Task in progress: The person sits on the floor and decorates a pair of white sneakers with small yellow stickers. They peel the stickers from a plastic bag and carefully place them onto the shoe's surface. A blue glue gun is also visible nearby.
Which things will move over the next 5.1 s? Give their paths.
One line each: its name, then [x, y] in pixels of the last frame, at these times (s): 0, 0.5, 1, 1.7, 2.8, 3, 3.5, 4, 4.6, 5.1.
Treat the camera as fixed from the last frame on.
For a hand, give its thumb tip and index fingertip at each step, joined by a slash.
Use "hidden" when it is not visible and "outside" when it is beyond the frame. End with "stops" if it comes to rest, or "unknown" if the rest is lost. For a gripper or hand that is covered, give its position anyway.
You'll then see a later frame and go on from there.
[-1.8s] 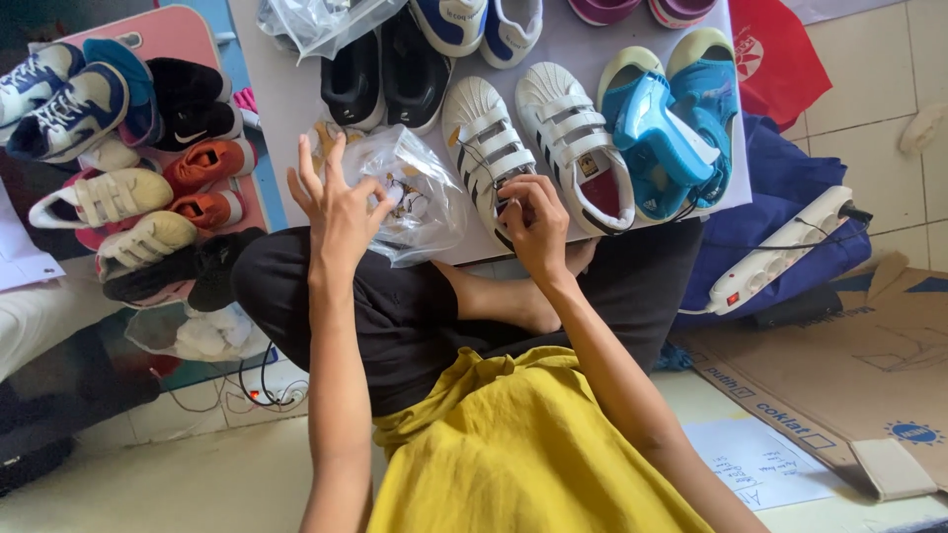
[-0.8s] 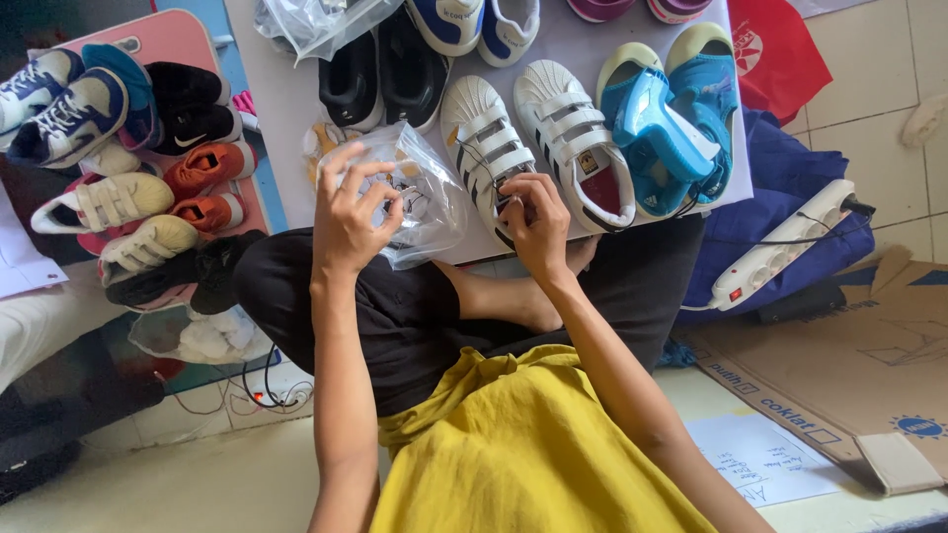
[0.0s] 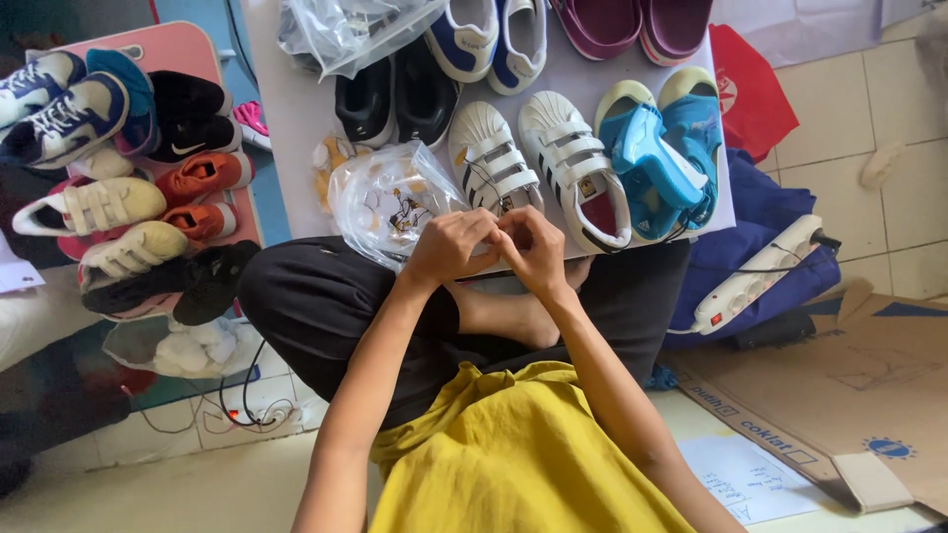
round yellow tag: [463, 221] [503, 219] [492, 209] [467, 198] [460, 194] stops
blue tagging gun: [653, 157] [653, 157] [640, 151] [640, 144] [509, 251] [506, 246] [519, 237] [504, 245] stops
left hand: [503, 239]/[486, 243] [496, 223]/[491, 222] [487, 217]/[475, 197] [465, 206]/[455, 199] [459, 202]/[462, 176] [457, 201]/[458, 176] [443, 196]/[426, 174] [448, 194]/[437, 181] [446, 193]/[448, 186] [445, 192]/[441, 181]
right hand: [492, 231]/[500, 224] [512, 219]/[520, 205] [627, 187]/[660, 132] [637, 179]/[665, 140] [478, 273]/[473, 253] [477, 267]/[483, 263] [492, 253]/[489, 258] [485, 262]/[482, 246] stops

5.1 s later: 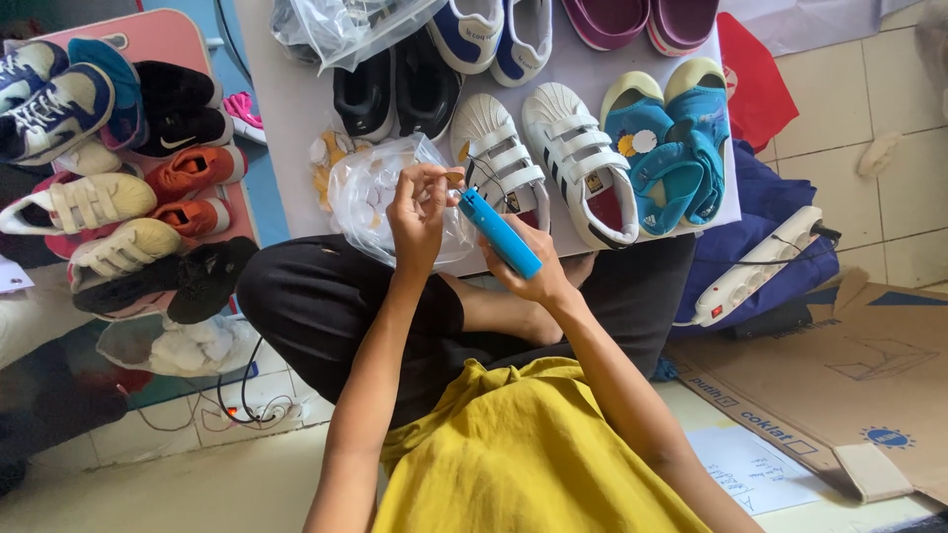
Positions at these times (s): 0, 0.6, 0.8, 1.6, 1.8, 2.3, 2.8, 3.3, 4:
left hand: [444, 178]/[441, 166] [450, 178]/[445, 166] [452, 179]/[446, 170] [450, 178]/[442, 178] [453, 181]/[446, 184] [456, 181]/[452, 186] [456, 180]/[452, 185] [463, 189]/[463, 194] [459, 185]/[456, 185]
right hand: [483, 252]/[482, 229] [483, 251]/[482, 224] [483, 250]/[482, 224] [486, 245]/[483, 225] [485, 246]/[486, 232] [488, 243]/[495, 249] [486, 245]/[485, 230] stops

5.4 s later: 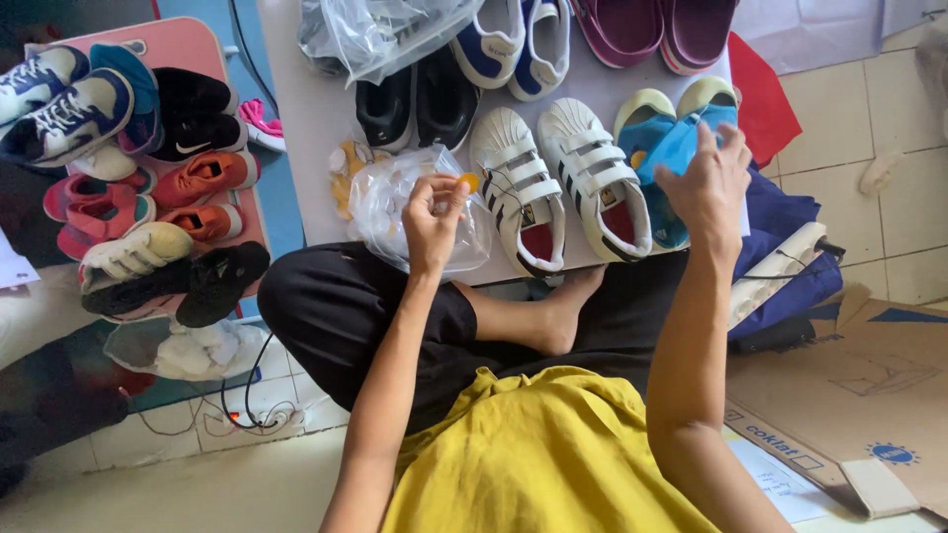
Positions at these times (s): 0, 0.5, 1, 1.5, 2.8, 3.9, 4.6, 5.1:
round yellow tag: [468, 182] [469, 186] hidden hidden [490, 208] [477, 198] [495, 244] [511, 251]
blue tagging gun: [678, 151] [690, 168] stops
clear plastic bag of black strings: [382, 30] [381, 24] [378, 43] [374, 39] [422, 63] stops
thin black string loop: hidden hidden hidden hidden [548, 265] hidden [505, 230] [520, 228]
left hand: [468, 182]/[460, 186] [468, 190]/[464, 195] [483, 203]/[472, 192] [488, 202]/[478, 195] [486, 206]/[484, 211] [469, 197]/[478, 193] [497, 241]/[495, 243] [511, 252]/[504, 252]
right hand: [659, 172]/[699, 124] [371, 1]/[373, 6] [346, 36]/[345, 34] [366, 24]/[361, 1] [560, 256]/[557, 253] [533, 341]/[532, 334] [508, 232]/[499, 221] [532, 223]/[527, 222]

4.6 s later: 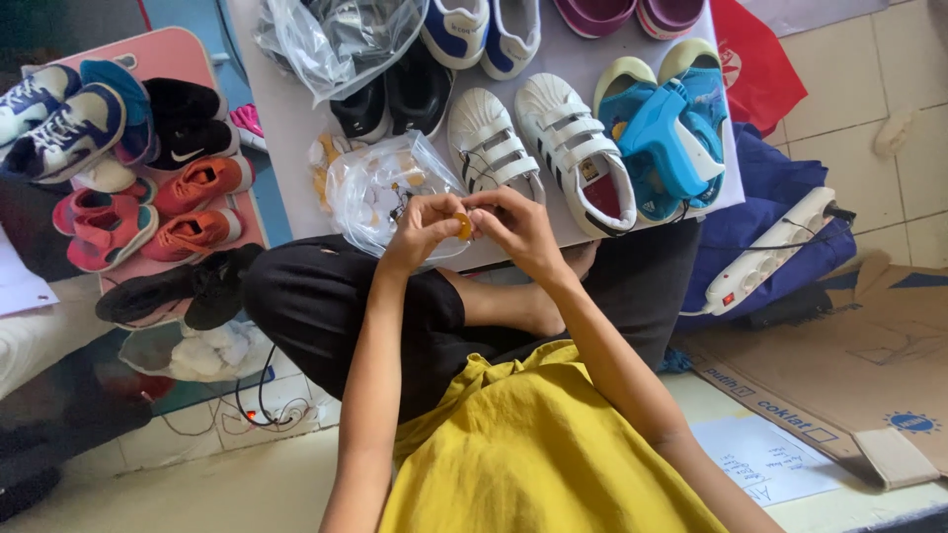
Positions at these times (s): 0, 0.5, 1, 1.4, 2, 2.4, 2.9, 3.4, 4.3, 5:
round yellow tag: [462, 227] [481, 234] [478, 229] [469, 194] [477, 195] [486, 200] [490, 205] [492, 205] [493, 201] [498, 198]
thin black string loop: [468, 212] [486, 208] [505, 199] [504, 184] [485, 209] [489, 214] [492, 221] stops
left hand: [463, 224]/[463, 226] [481, 234]/[474, 234] [478, 228]/[478, 226] [468, 195]/[464, 189] [478, 199]/[473, 193] [484, 206]/[477, 202] [487, 210]/[479, 206] [487, 212]/[481, 207] [486, 204]/[483, 203] [490, 205]/[489, 204]
right hand: [471, 213]/[462, 203] [495, 203]/[491, 201] [544, 177]/[537, 181] [537, 186]/[535, 179] [480, 215]/[483, 199] [488, 208]/[491, 205] [490, 215]/[492, 217] [491, 214]/[493, 218] [496, 208]/[494, 213] [500, 203]/[501, 205]

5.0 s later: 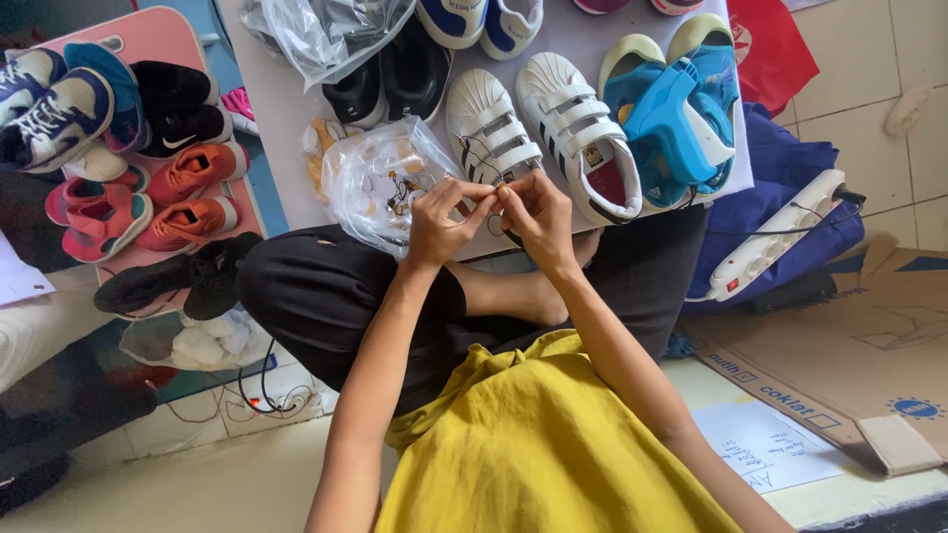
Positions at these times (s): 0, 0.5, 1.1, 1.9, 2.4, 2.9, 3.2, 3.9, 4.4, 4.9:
round yellow tag: [499, 187] [502, 188] [491, 193] [490, 194] [493, 205] [493, 204] [496, 205] [447, 175] stops
thin black string loop: [498, 209] [499, 207] [499, 189] [495, 197] [490, 194] [496, 216] [503, 225] [481, 191] stops
left hand: [491, 193]/[490, 193] [494, 197]/[495, 193] [485, 190]/[491, 191] [486, 190]/[488, 188] [491, 199]/[483, 174] [491, 201]/[474, 180] [495, 202]/[484, 185] [440, 165]/[442, 160] [439, 165]/[443, 156] [442, 171]/[440, 166]
right hand: [502, 191]/[503, 193] [495, 193]/[499, 198] [493, 198]/[508, 172] [489, 193]/[493, 195] [503, 194]/[494, 193] [497, 203]/[493, 196] [501, 200]/[497, 197] [524, 187]/[519, 186] [516, 191]/[511, 192] [517, 190]/[513, 192]

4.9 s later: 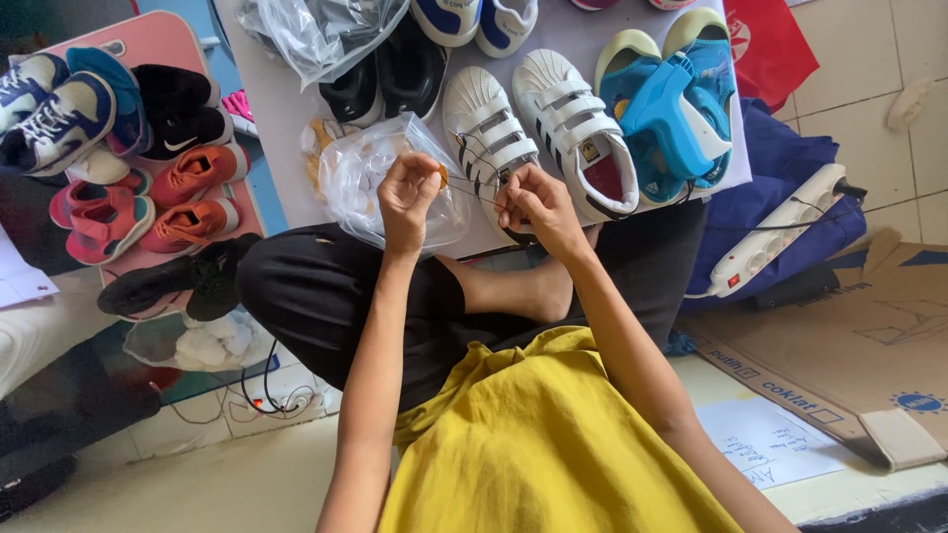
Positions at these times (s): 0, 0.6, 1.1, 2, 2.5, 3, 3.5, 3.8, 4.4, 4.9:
round yellow tag: [441, 175] [443, 167] [442, 168] [427, 158] [413, 153] [428, 157] [432, 158] [431, 159] [427, 161] [468, 148]
thin black string loop: [474, 190] [477, 187] [477, 186] [468, 181] [462, 178] [469, 179] [474, 181] [475, 181] [476, 182] [521, 165]
left hand: [440, 171]/[438, 166] [444, 169]/[446, 154] [451, 173]/[444, 156] [426, 158]/[415, 141] [410, 152]/[403, 141] [430, 158]/[416, 145] [432, 160]/[420, 147] [432, 158]/[432, 147] [426, 160]/[429, 155] [474, 149]/[478, 140]
right hand: [514, 189]/[511, 191] [516, 188]/[512, 190] [518, 187]/[514, 189] [503, 195]/[501, 193] [502, 192]/[500, 188] [506, 192]/[504, 187] [506, 197]/[505, 191] [510, 195]/[510, 190] [508, 195]/[509, 190] [564, 173]/[564, 168]

